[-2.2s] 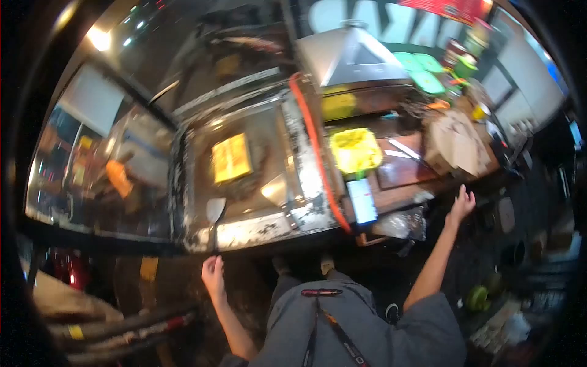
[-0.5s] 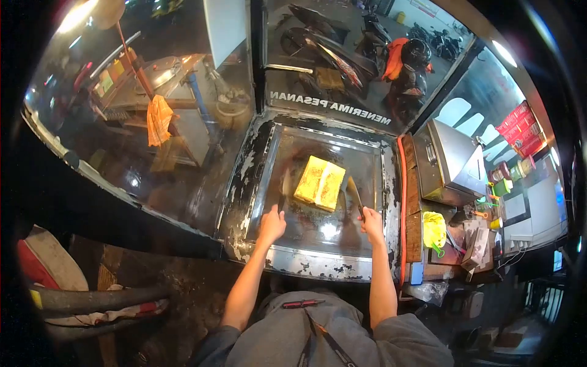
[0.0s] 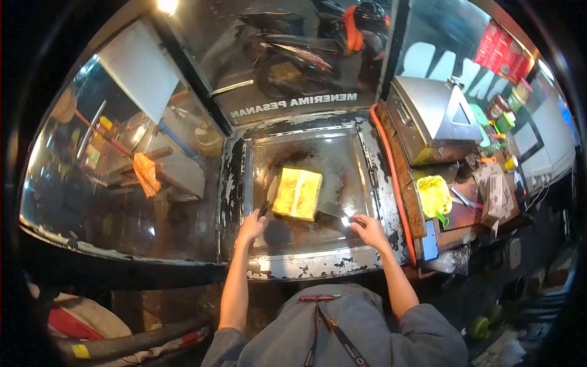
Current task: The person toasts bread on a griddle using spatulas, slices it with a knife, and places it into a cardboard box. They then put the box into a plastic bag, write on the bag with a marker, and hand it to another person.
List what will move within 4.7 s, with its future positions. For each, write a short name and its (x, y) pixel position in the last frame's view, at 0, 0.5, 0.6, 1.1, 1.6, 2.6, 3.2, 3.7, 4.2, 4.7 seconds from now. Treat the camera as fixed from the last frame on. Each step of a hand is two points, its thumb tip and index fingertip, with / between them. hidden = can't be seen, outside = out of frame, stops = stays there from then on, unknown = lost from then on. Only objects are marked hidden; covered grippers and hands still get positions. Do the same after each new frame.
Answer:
toasted bread loaf: (297, 194) (308, 197) (303, 194) (308, 197) (322, 198) (306, 201) (297, 178) stops
narrow black-handled spatula: (269, 199) (283, 200) (280, 199) (302, 229) (295, 200) (296, 229) (270, 247) (249, 273) (245, 271) (255, 263)
wide metal scraper spatula: (336, 219) (337, 210) (328, 205) (372, 238) (343, 215) (341, 237) (314, 224) (319, 231) (324, 239) (329, 237)
left hand: (264, 217)/(261, 213) (274, 217)/(274, 212) (272, 216)/(273, 215) (300, 249)/(298, 250) (290, 217)/(286, 213) (296, 246)/(294, 249) (273, 269)/(274, 269) (256, 296)/(258, 293) (249, 296)/(251, 293) (254, 285)/(257, 286)
right hand: (354, 224)/(355, 216) (347, 225)/(348, 214) (347, 221)/(346, 209) (385, 250)/(389, 240) (351, 232)/(350, 232) (357, 252)/(359, 241) (326, 235)/(327, 222) (266, 186)/(270, 179) (330, 249)/(332, 243) (331, 248)/(338, 241)

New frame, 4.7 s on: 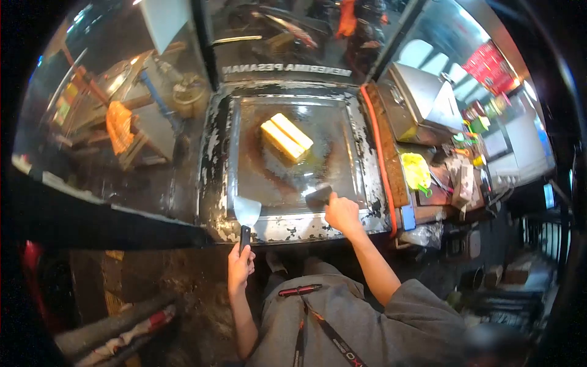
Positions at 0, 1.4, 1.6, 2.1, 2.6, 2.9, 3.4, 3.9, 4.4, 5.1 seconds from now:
narrow black-handled spatula: (246, 221) (269, 206) stops
wide metal scraper spatula: (320, 197) (339, 199) stops
printed folding cardboard box: (463, 185) (469, 187) (456, 216) (397, 295) (359, 300) (356, 298) (361, 298) (360, 293) (356, 292) (365, 299)
left hand: (248, 245)/(250, 247) (407, 226)/(402, 216) (441, 218)/(429, 209) (386, 282)/(387, 284) (344, 295)/(338, 292) (335, 306)/(335, 298) (337, 312)/(336, 302) (337, 313)/(338, 300) (343, 297)/(339, 295) (347, 311)/(353, 307)
right hand: (328, 207)/(334, 200) (473, 218)/(474, 217) (466, 257)/(468, 257) (401, 320)/(406, 313) (349, 323)/(349, 320) (340, 321)/(340, 320) (337, 317)/(338, 315) (345, 289)/(348, 286) (345, 300)/(347, 293) (348, 310)/(356, 299)

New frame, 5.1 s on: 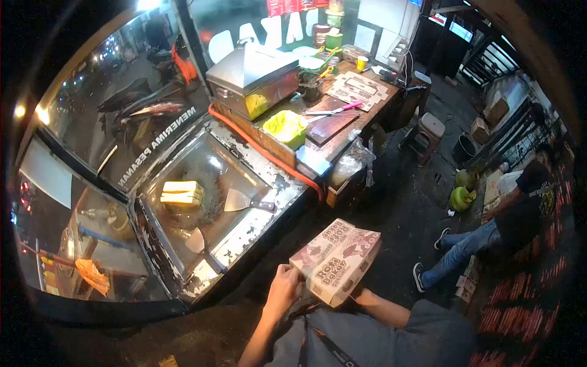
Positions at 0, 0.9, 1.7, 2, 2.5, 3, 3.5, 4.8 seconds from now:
printed folding cardboard box: (336, 260) (324, 247) (322, 251) (326, 246) (333, 253) (333, 273) (333, 287) (321, 229)
left hand: (300, 284)/(300, 278) (298, 271)/(298, 256) (304, 264)/(306, 262) (307, 265)/(308, 264) (293, 244)/(291, 232) (315, 235)/(321, 235) (303, 281)/(321, 270) (299, 235)/(289, 224)
right hand: (318, 281)/(317, 266) (310, 254)/(312, 251) (311, 264)/(314, 262) (317, 262)/(314, 256) (361, 253)/(360, 243) (388, 256)/(377, 258) (377, 290)/(371, 276) (357, 216)/(342, 205)

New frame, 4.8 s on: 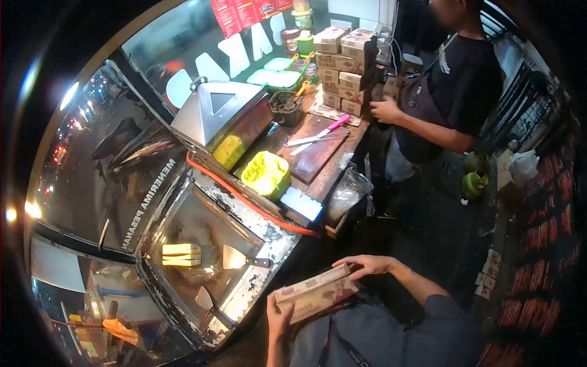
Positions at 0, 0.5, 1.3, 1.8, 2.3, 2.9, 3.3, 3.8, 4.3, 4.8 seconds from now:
narrow black-handled spatula: (211, 306) (211, 306) (211, 306) (210, 305) (208, 314) outside outside outside (179, 291) (205, 289)
wide metal scraper spatula: (242, 260) (242, 260) (242, 260) (238, 259) (231, 264) (230, 346) (229, 359) (233, 279) (212, 255) (247, 248)
printed folding cardboard box: (315, 294) (339, 193) (329, 103) stops
left hand: (292, 305)/(282, 291) (289, 260)/(281, 248) (250, 321)/(248, 320) (229, 315)/(212, 320) (211, 333)/(207, 330) outside outside outside (181, 303)/(181, 302) (209, 298)/(207, 298)
right hand: (350, 281)/(334, 267) (372, 188)/(362, 171) (335, 128)/(339, 115) (258, 271)/(251, 255) (243, 274)/(234, 265) (225, 350)/(215, 350) (227, 359)/(217, 360) (240, 287)/(236, 278) (201, 254)/(210, 255) (246, 249)/(252, 250)

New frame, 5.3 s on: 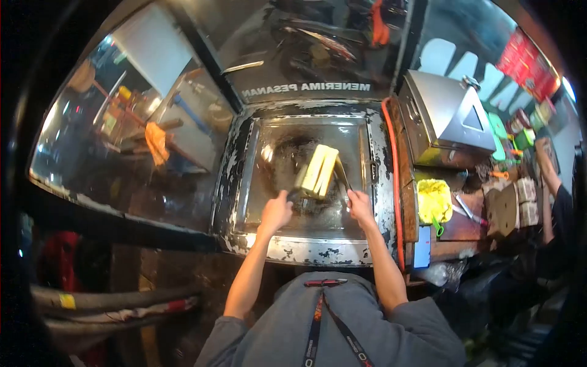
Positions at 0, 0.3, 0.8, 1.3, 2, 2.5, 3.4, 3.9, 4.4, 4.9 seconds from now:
toasted bread loaf: (319, 171) (317, 163) (293, 179) (308, 187) (298, 183) (308, 172) (294, 162) stops
narrow black-handled spatula: (295, 186) (291, 210) (270, 182) (284, 190) (277, 192) (288, 226) (221, 263) (218, 253) (214, 261) (213, 260)
wide metal scraper spatula: (343, 178) (348, 160) (335, 215) (329, 209) (332, 216) (331, 206) (304, 210) (288, 212) (299, 211) (309, 211)
left hand: (290, 203)/(286, 194) (288, 226)/(287, 225) (265, 191)/(262, 181) (278, 202)/(277, 193) (271, 204)/(268, 198) (282, 246)/(282, 241) (230, 284)/(231, 278) (223, 276)/(225, 270) (221, 284)/(223, 277) (220, 283)/(222, 276)
right hand: (350, 191)/(348, 195) (355, 167)/(355, 174) (351, 230)/(353, 221) (343, 225)/(346, 215) (347, 233)/(352, 222) (339, 223)/(346, 215) (274, 178)/(277, 171) (298, 222)/(300, 218) (285, 198)/(287, 190) (273, 185)/(275, 178)

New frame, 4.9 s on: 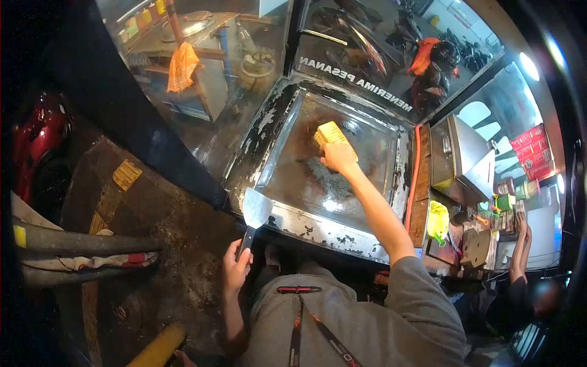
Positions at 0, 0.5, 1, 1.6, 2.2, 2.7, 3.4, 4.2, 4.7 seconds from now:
toasted bread loaf: (334, 140) (334, 140) (335, 147) (353, 176) (362, 171) (368, 177) (326, 127) stops
narrow black-handled spatula: (253, 220) (279, 208) (314, 152) (336, 172) (341, 179) (341, 214) (264, 215) (240, 224) (251, 223)
wide metal scraper spatula: (350, 195) (358, 197) (364, 183) (367, 199) (380, 190) (386, 219) (329, 170) (333, 190) (336, 203)
left hand: (249, 250)/(249, 242) (275, 232)/(274, 229) (307, 162)/(303, 157) (326, 179)/(324, 174) (335, 194)/(332, 185) (334, 234)/(331, 230) (261, 240)/(261, 235) (237, 252)/(238, 246) (243, 249)/(244, 243)
right hand: (323, 159)/(326, 153) (362, 216)/(368, 210) (374, 184)/(372, 185) (369, 213)/(372, 204) (380, 207)/(382, 196) (393, 238)/(398, 227) (340, 181)/(344, 173) (307, 145)/(310, 141) (349, 209)/(353, 205)

